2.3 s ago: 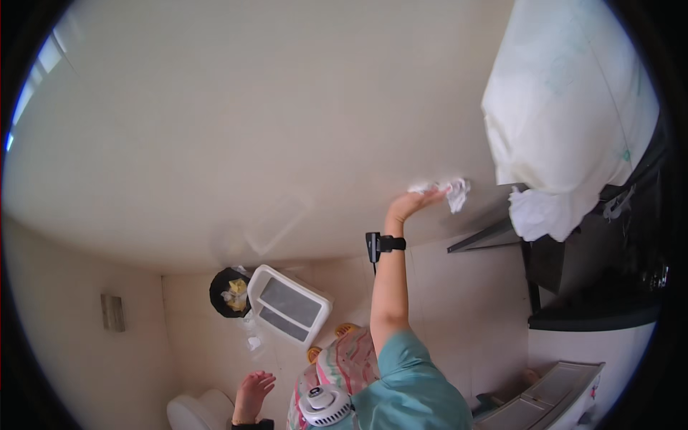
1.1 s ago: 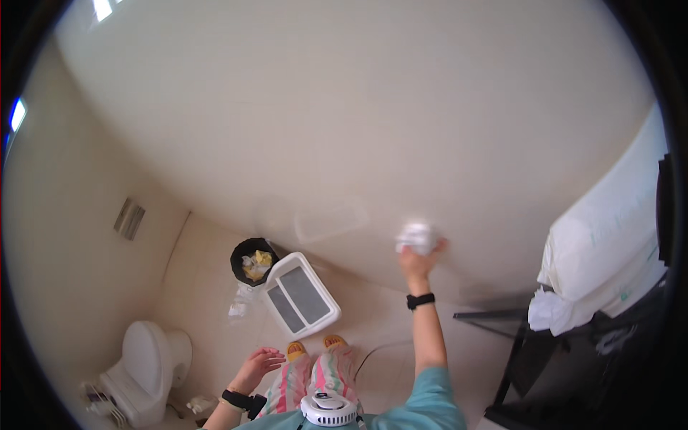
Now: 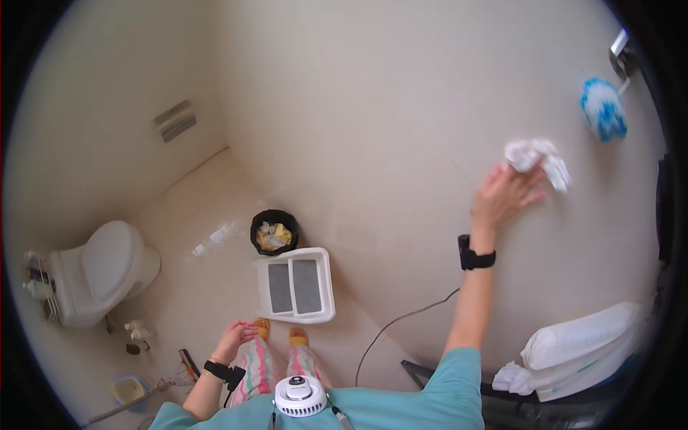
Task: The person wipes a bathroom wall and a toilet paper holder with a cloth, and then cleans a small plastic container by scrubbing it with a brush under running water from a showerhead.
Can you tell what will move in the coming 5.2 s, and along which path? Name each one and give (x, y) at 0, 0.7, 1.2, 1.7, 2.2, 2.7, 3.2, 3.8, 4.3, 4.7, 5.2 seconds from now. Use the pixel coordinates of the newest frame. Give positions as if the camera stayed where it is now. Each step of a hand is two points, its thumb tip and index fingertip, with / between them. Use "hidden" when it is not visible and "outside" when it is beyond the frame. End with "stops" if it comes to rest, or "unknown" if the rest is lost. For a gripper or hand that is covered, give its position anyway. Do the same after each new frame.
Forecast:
white cleaning cloth: (536, 161) (496, 96) (356, 171) (390, 94) (539, 43) (533, 87) outside (318, 15) (466, 47) (320, 96) outside
left hand: (245, 323)/(251, 322) (217, 325)/(222, 324) (204, 311)/(209, 309) (178, 283)/(183, 281) (142, 251)/(147, 248) (166, 178)/(172, 179) (195, 146)/(200, 148) (175, 146)/(180, 148) (165, 152)/(169, 154) (173, 149)/(178, 150) (156, 157)/(160, 157)
right hand: (498, 163)/(519, 148) (476, 110)/(487, 95) (364, 190)/(357, 176) (390, 119)/(391, 100) (494, 22)/(525, 23) (499, 68)/(525, 77) (351, 6)/outside (309, 34)/(316, 19) (430, 37)/(458, 37) (315, 109)/(321, 101) outside

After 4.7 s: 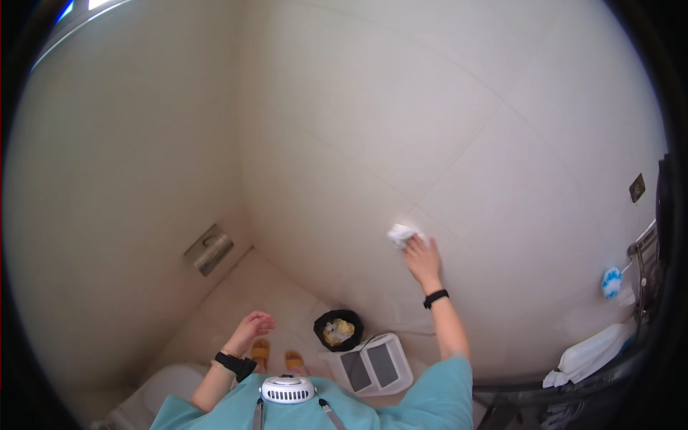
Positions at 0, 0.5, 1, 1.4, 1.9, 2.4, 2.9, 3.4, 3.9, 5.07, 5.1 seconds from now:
white cleaning cloth: (405, 235) (454, 44) (472, 173) (372, 136) (330, 245) (309, 293) (319, 304) (333, 304) (338, 295) (286, 313) (287, 312)
left hand: (262, 316)/(268, 316) (231, 320)/(236, 318) (230, 318)/(236, 318) (249, 313)/(254, 312) (250, 308)/(257, 306) (284, 282)/(295, 272) (287, 289)/(293, 273) (282, 292)/(293, 284) (271, 298)/(279, 286) (274, 324)/(287, 273) (273, 324)/(286, 272)
right hand: (406, 251)/(407, 240) (418, 71)/(430, 52) (458, 184)/(472, 165) (362, 162)/(365, 149) (352, 240)/(340, 222) (322, 304)/(319, 273) (356, 290)/(351, 282) (388, 281)/(394, 265) (411, 274)/(421, 259) (323, 314)/(336, 290) (314, 320)/(328, 291)

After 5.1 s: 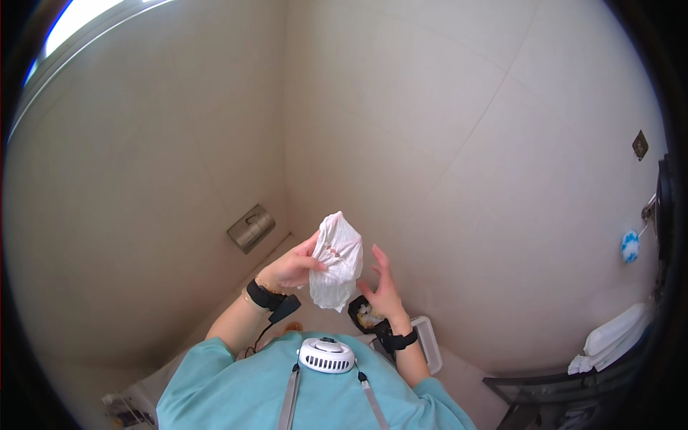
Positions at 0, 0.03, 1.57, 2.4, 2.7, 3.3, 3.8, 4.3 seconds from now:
white cleaning cloth: (337, 260) (337, 259) (356, 254) (339, 268) (348, 270) (356, 248) (354, 253) (428, 262)
left hand: (325, 269)/(339, 224) (324, 269)/(338, 223) (337, 252)/(344, 242) (340, 243)/(352, 252) (335, 247)/(347, 248) (343, 207)/(353, 197) (326, 232)/(339, 235) (348, 251)/(374, 229)
right hand: (367, 273)/(381, 249) (359, 278)/(374, 246) (388, 238)/(377, 222) (367, 282)/(372, 264) (369, 272)/(374, 260) (384, 261)/(387, 247) (390, 275)/(388, 252) (466, 269)/(449, 249)

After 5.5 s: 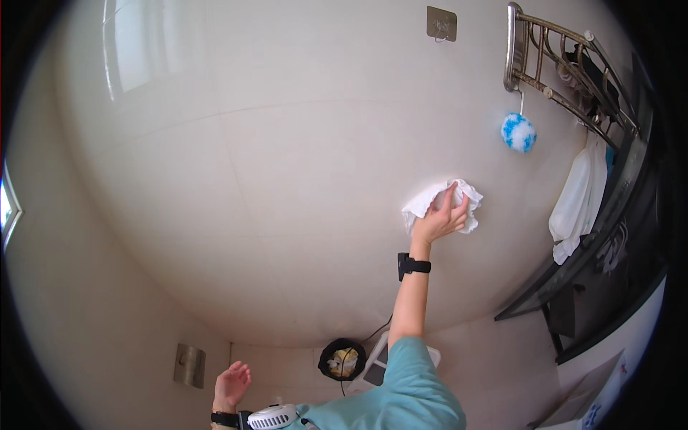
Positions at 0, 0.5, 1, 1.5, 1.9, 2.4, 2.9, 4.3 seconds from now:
white cleaning cloth: (442, 205) (448, 199) (427, 134) (396, 171) (230, 57) (285, 65) (119, 84) (85, 57)
left hand: (234, 367)/(238, 361) (243, 356)/(248, 352) (218, 378)/(221, 374) (221, 368)/(224, 364) (202, 385)/(203, 380) (112, 368)/(96, 356) (100, 365)/(84, 354) (108, 368)/(96, 364)
right hand: (437, 195)/(459, 184) (435, 195)/(454, 181) (412, 122)/(450, 116) (380, 174)/(398, 154) (202, 61)/(211, 27) (268, 64)/(269, 32) (101, 97)/(95, 78) (70, 71)/(63, 61)

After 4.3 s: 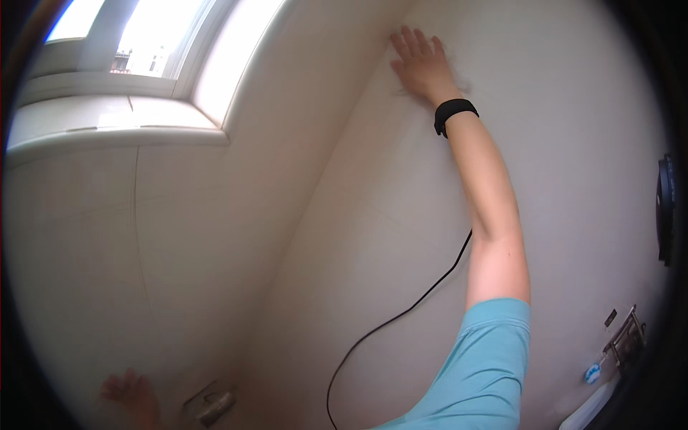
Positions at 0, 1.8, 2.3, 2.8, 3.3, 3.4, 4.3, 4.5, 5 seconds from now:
white cleaning cloth: (432, 73) (353, 371) (354, 329) (358, 379) (323, 292) (319, 296) (322, 287) (321, 283) (316, 286)
left hand: (135, 376)/(121, 365) outside outside outside outside outside outside outside outside
right hand: (401, 56)/(401, 31) (342, 377)/(327, 368) (337, 326)/(327, 310) (349, 382)/(335, 376) (307, 285)/(301, 270) (297, 288)/(292, 273) (305, 282)/(299, 268) (303, 278)/(297, 264) (300, 283)/(292, 269)

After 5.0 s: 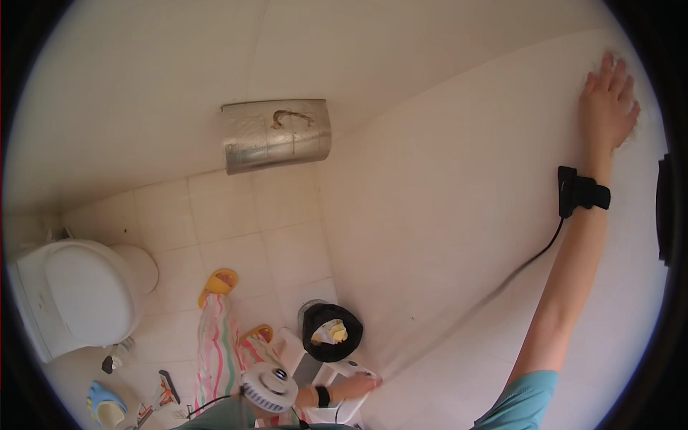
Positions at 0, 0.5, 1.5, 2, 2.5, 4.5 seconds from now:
white cleaning cloth: (618, 103) (368, 150) (476, 294) (466, 404) (495, 332) outside
left hand: (378, 385)/(375, 383) (274, 371)/(276, 368) (249, 340)/(251, 336) (257, 336)/(260, 332) (281, 367)/(283, 363) (537, 405)/(581, 391)
right hand: (602, 77)/(610, 55) (353, 143)/(351, 127) (460, 293)/(470, 272) (461, 394)/(474, 401) (487, 333)/(504, 334) outside

